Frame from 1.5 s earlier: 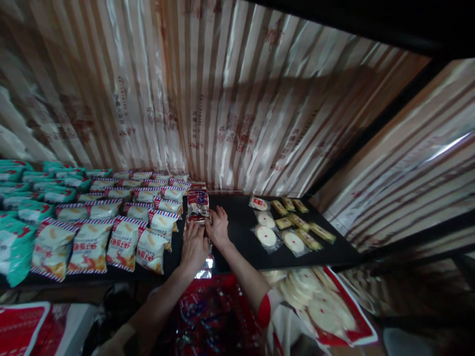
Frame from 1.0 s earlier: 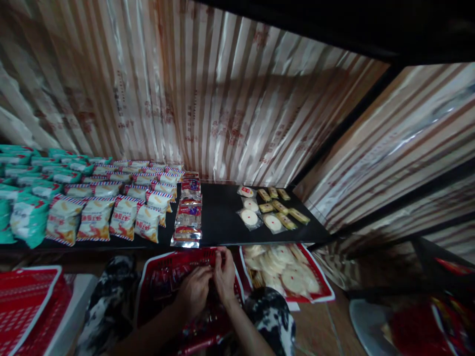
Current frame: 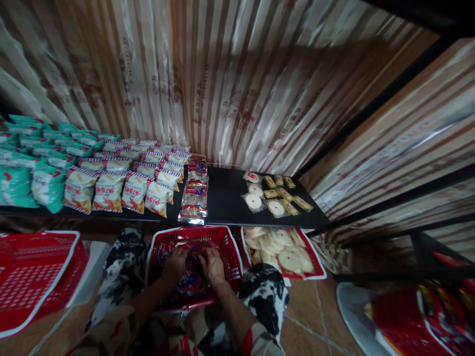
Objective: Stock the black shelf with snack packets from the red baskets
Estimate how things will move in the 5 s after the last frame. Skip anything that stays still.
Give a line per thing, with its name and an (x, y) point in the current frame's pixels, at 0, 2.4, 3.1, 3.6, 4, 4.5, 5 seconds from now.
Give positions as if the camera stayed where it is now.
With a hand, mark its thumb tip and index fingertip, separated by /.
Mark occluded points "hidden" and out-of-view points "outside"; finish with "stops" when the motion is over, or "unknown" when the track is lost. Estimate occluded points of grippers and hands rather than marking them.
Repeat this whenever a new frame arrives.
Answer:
red and silver snack packet: (194, 261) (201, 164) stops
left hand: (181, 258)/(187, 257) (198, 177)/(199, 171) (198, 176)/(200, 171) (198, 176)/(200, 170) (199, 179)/(200, 172) (210, 223)/(218, 213) (186, 258)/(192, 249)
right hand: (203, 257)/(201, 250) (207, 166)/(206, 160) (203, 165)/(204, 165) (198, 164)/(198, 161) (201, 167)/(200, 162) (224, 200)/(222, 195) (204, 261)/(200, 248)

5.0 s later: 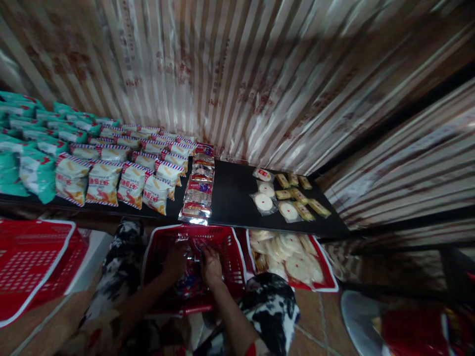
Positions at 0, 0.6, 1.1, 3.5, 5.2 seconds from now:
red and silver snack packet: hidden (199, 257) (212, 264) (203, 154) (205, 151)
left hand: (185, 259)/(192, 250) (190, 262)/(195, 248) (210, 277)/(208, 270) (201, 174)/(202, 172) (205, 180)/(206, 175)
right hand: (204, 263)/(201, 248) (211, 249)/(205, 252) (231, 242)/(225, 252) (209, 164)/(208, 161) (197, 159)/(196, 155)

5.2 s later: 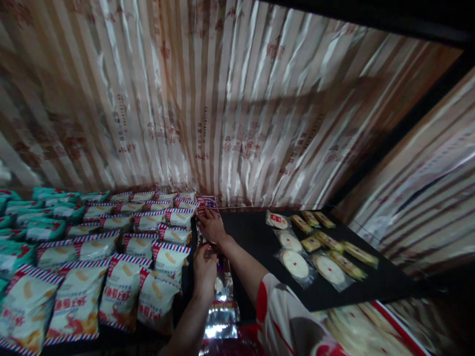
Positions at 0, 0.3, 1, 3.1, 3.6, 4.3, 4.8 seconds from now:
red and silver snack packet: hidden hidden hidden outside outside (263, 339) (238, 294)
left hand: (215, 255)/(214, 245) (213, 256)/(211, 246) (217, 265)/(219, 257) outside unknown
right hand: (199, 223)/(197, 216) (199, 223)/(197, 215) (207, 226)/(204, 219) outside outside outside/(286, 309) (256, 307)/(253, 275)

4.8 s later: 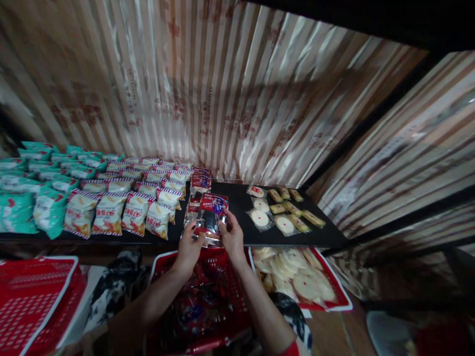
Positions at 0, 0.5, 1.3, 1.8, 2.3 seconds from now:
red and silver snack packet: (211, 216) (202, 205) (199, 201) stops
left hand: (206, 232)/(197, 221) (198, 221)/(191, 208) (198, 215)/(191, 208) (199, 216)/(194, 208) unknown
right hand: (220, 221)/(223, 209) (212, 207)/(212, 199) (205, 207)/(205, 200) (198, 201)/(198, 196) (194, 200)/(195, 193)

